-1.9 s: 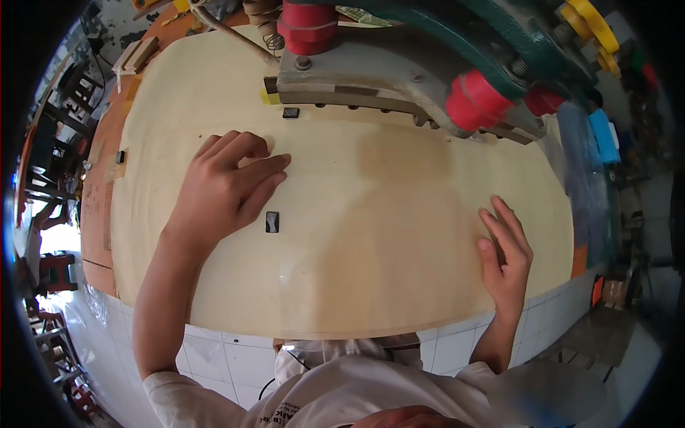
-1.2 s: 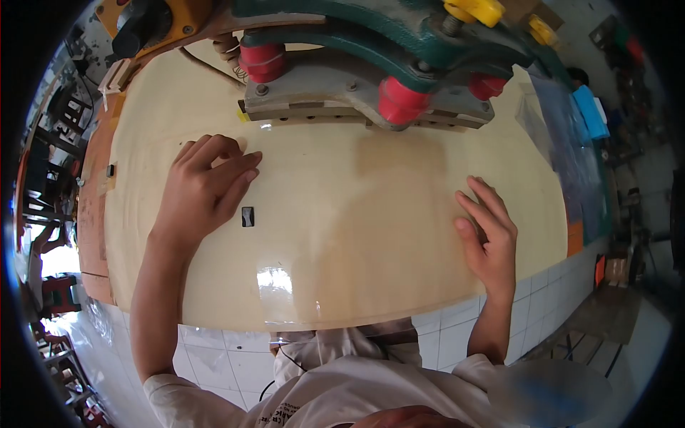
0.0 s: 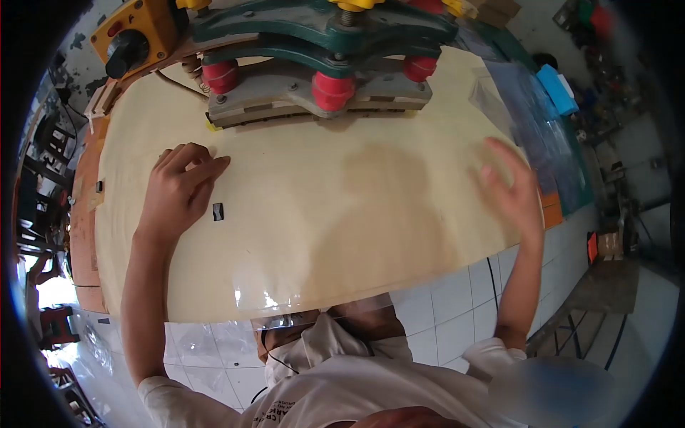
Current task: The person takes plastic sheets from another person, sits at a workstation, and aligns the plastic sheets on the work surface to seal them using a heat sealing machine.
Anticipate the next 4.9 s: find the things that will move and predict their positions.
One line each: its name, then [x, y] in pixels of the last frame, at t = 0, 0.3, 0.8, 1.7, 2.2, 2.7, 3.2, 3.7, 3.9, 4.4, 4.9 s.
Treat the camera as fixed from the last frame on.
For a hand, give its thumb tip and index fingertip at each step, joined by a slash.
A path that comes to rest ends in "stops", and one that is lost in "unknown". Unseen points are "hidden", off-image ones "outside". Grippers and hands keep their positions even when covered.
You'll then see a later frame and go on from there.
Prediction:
long clear plastic sheet: hidden [518, 113] [518, 116] [569, 147] [452, 230] [358, 221] [321, 206] [307, 180] [306, 187] [295, 176] [294, 164]
left hand: [206, 175]/[221, 162] [205, 175]/[222, 161] [205, 176]/[223, 161] [317, 253]/[337, 202] [431, 239]/[436, 202] [193, 228]/[220, 152] [57, 176]/[66, 144] [72, 205]/[73, 200] [87, 226]/[84, 215] [95, 225]/[93, 229] [109, 180]/[109, 161]
right hand: [486, 165]/[491, 140] [524, 129]/[546, 133] [510, 139]/[520, 123] [593, 105]/[583, 97] [503, 197]/[487, 143] [471, 226]/[463, 212] [493, 185]/[492, 184] [555, 125]/[551, 123] [562, 118]/[558, 121] [532, 129]/[533, 135] [517, 120]/[518, 126]

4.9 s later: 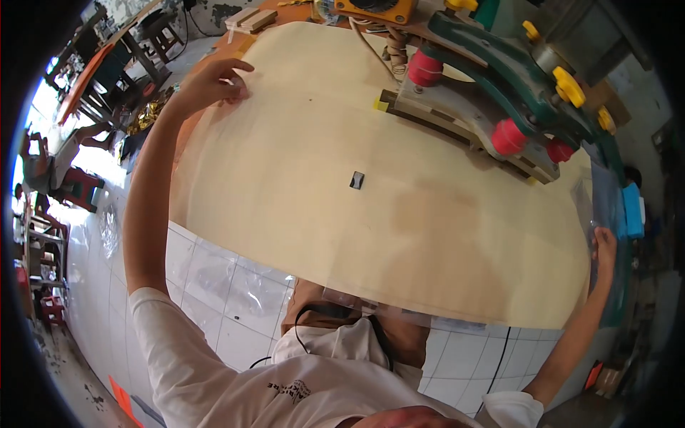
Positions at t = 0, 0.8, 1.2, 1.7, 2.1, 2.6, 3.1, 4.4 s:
long clear plastic sheet: [423, 177] [419, 178] [459, 180] [471, 189] [472, 190] [489, 193] [483, 189] [468, 181]
left hand: [242, 90]/[250, 74] [254, 126]/[241, 103] [253, 122]/[247, 93] [254, 123]/[251, 98] stops
right hand: [598, 226]/[595, 231] [595, 232]/[592, 233] [578, 227]/[593, 220] [586, 247]/[602, 235] [596, 259]/[600, 248] [633, 246]/[632, 251] [624, 229]/[625, 232] [576, 221]/[589, 211]

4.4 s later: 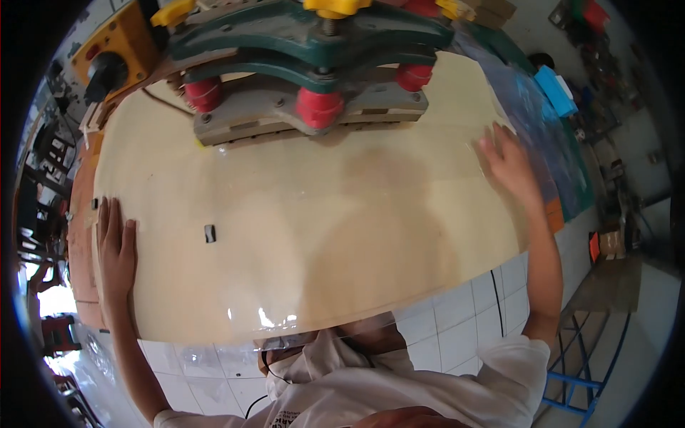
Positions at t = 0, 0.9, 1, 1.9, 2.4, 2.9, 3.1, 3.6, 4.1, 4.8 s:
long clear plastic sheet: [316, 171] [280, 183] [282, 182] [278, 172] [277, 175] [275, 177] [275, 176] [273, 173] [302, 167] [305, 169]
left hand: [124, 223]/[112, 202] [136, 213]/[114, 198] [136, 214]/[113, 197] [141, 211]/[111, 197] unknown
right hand: [483, 138]/[496, 119] [468, 150]/[490, 133] [468, 150]/[490, 133] unknown

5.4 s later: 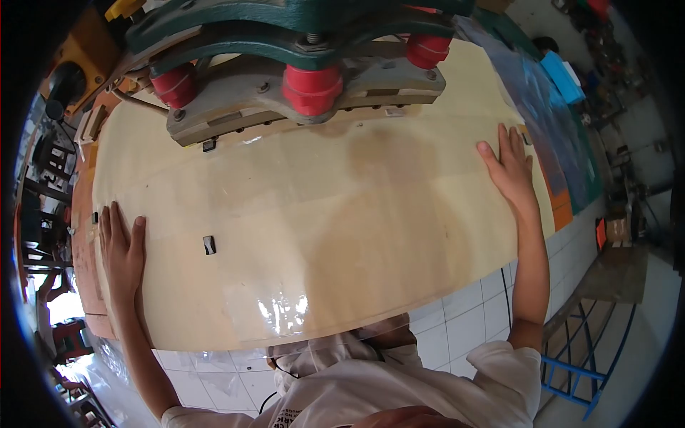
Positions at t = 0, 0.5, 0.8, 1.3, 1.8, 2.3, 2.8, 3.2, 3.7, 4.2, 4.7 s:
long clear plastic sheet: [305, 168] [301, 167] [305, 167] [275, 173] [286, 171] [286, 172] [280, 179] [291, 168] stops

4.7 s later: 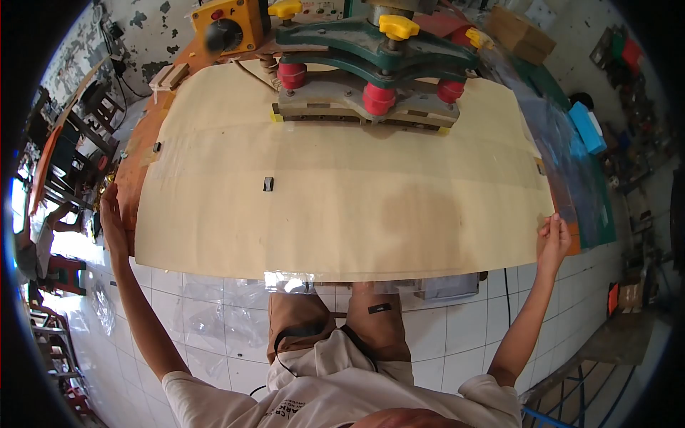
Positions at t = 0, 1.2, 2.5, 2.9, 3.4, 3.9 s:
long clear plastic sheet: [346, 153] [346, 153] [351, 152] [350, 157] [357, 158] [353, 165]
wide clear plastic sheet: [362, 211] [362, 211] [362, 211] [361, 213] [359, 218] [353, 230]
right hand: [557, 214]/[546, 221] [556, 214]/[545, 222] [527, 176]/[542, 175] [533, 179]/[537, 182] [592, 241]/[589, 242] [572, 194]/[571, 199]

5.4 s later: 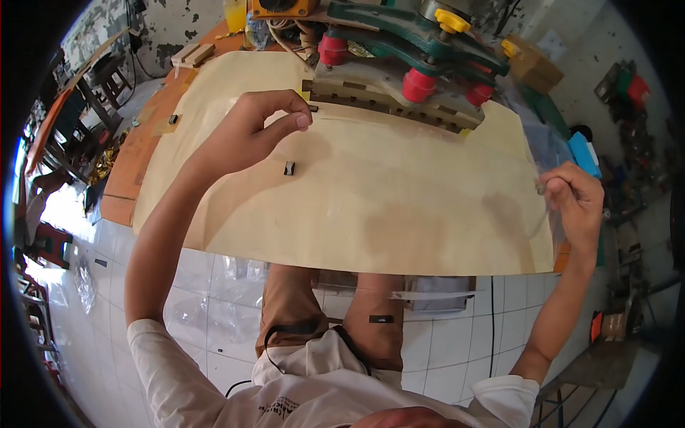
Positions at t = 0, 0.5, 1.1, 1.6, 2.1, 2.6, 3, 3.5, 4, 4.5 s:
long clear plastic sheet: [375, 155] [367, 141] [356, 152] [354, 195] [361, 198] [369, 191] [372, 162] [362, 155] [356, 143] [356, 145]
wide clear plastic sheet: [385, 219] [387, 211] [370, 215] [360, 247] [363, 247] [366, 243] [367, 228] [365, 234] [360, 232] [360, 231]
left hand: [306, 120]/[303, 118] [327, 99]/[322, 99] [308, 105]/[301, 102] [281, 193]/[282, 168] [255, 178]/[266, 168] [206, 145]/[209, 140] [159, 114]/[152, 120] [193, 136]/[180, 138] [213, 117]/[203, 113] [227, 130]/[219, 116]
right hand: [549, 181]/[544, 180] [547, 164]/[542, 168] [508, 155]/[505, 163] [471, 216]/[471, 188] [503, 217]/[496, 205] [543, 199]/[543, 199] [583, 187]/[583, 193] [533, 188]/[537, 189] [524, 164]/[529, 164] [499, 176]/[510, 166]

